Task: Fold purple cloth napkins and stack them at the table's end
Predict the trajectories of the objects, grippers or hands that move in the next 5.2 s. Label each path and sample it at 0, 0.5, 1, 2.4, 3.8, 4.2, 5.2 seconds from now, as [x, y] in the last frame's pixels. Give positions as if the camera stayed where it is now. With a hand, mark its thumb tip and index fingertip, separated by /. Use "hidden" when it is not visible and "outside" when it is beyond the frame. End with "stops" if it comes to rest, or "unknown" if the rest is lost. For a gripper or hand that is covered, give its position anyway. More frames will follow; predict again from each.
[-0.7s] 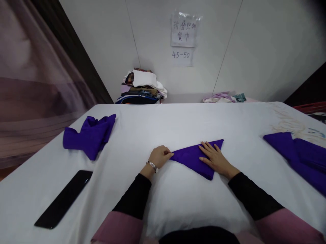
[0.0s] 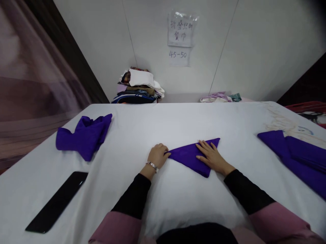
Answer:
purple cloth napkin: [195, 156] [194, 154] [186, 153] [184, 156] stops
left hand: [169, 153]/[169, 153] [167, 152]/[167, 152] [160, 150]/[161, 148] [183, 161]/[180, 149] unknown
right hand: [197, 157]/[195, 144] [198, 155]/[196, 143] [198, 154]/[197, 142] [202, 154]/[198, 148] [206, 137]/[208, 138] stops

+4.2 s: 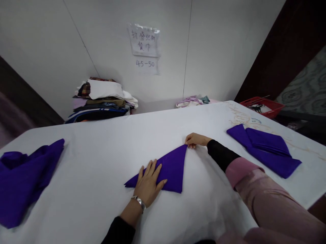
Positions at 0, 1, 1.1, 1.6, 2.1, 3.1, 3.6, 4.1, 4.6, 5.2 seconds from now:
right hand: [185, 145]/[187, 145] [185, 143]/[188, 143] [186, 143]/[189, 144] [187, 141]/[189, 143] [191, 137]/[190, 139] [187, 147]/[183, 146] [184, 144]/[187, 148] [185, 145]/[185, 142] [169, 180]/[164, 166] [169, 181]/[164, 166]

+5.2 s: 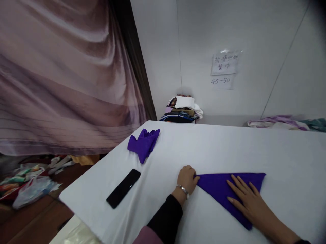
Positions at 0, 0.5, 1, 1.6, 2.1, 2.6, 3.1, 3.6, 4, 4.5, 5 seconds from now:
left hand: [199, 178]/[196, 176] [185, 170]/[185, 173] [193, 182]/[194, 175] [188, 175]/[192, 176] [192, 177]/[194, 172] [192, 178]/[197, 175] [199, 177]/[200, 175] [198, 180]/[200, 174] [200, 175]/[201, 176] [196, 175]/[198, 176] [193, 176]/[193, 174]

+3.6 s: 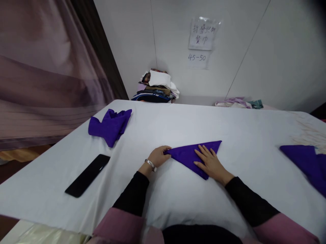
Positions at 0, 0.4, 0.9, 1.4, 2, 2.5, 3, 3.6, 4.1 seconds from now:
left hand: [170, 155]/[172, 150] [172, 151]/[173, 151] [169, 150]/[171, 152] [166, 152]/[166, 151] [164, 151]/[166, 151] [189, 166]/[187, 152] unknown

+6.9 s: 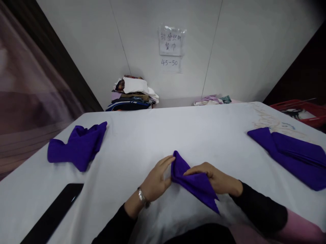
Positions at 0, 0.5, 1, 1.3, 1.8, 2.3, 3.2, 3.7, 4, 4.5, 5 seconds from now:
purple cloth napkin: [194, 181] [191, 140] [180, 160] [180, 159] [171, 151] [168, 153] stops
left hand: [170, 177]/[176, 159] [172, 138]/[178, 135] [169, 167]/[175, 161] [173, 172]/[177, 164] [171, 164]/[167, 154] [169, 165]/[169, 156] [162, 156]/[163, 157] [156, 145]/[155, 140] [156, 145]/[156, 142] [156, 145]/[155, 144] [156, 144]/[154, 146]
right hand: [193, 178]/[182, 176] [198, 143]/[189, 139] [195, 176]/[185, 175] [195, 173]/[186, 174] [168, 144]/[173, 146] [162, 147]/[163, 148] [157, 149]/[161, 148] [158, 149]/[160, 147] [158, 147]/[159, 147] stops

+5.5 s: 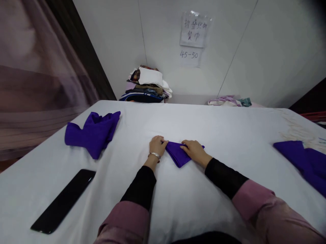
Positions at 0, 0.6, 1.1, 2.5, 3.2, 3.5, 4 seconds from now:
purple cloth napkin: [181, 152] [180, 153] [181, 154] [192, 163] [193, 166] [196, 165] [193, 164]
left hand: [167, 141]/[165, 143] [168, 141]/[165, 144] [167, 145]/[166, 142] [168, 174]/[176, 175] [174, 178]/[177, 178] [193, 172]/[193, 160] [195, 174]/[187, 155]
right hand: [181, 146]/[181, 144] [193, 147]/[193, 145] [197, 150]/[194, 146] [220, 176]/[211, 173] [184, 180]/[182, 159] [185, 179]/[181, 159] [196, 181]/[195, 159]

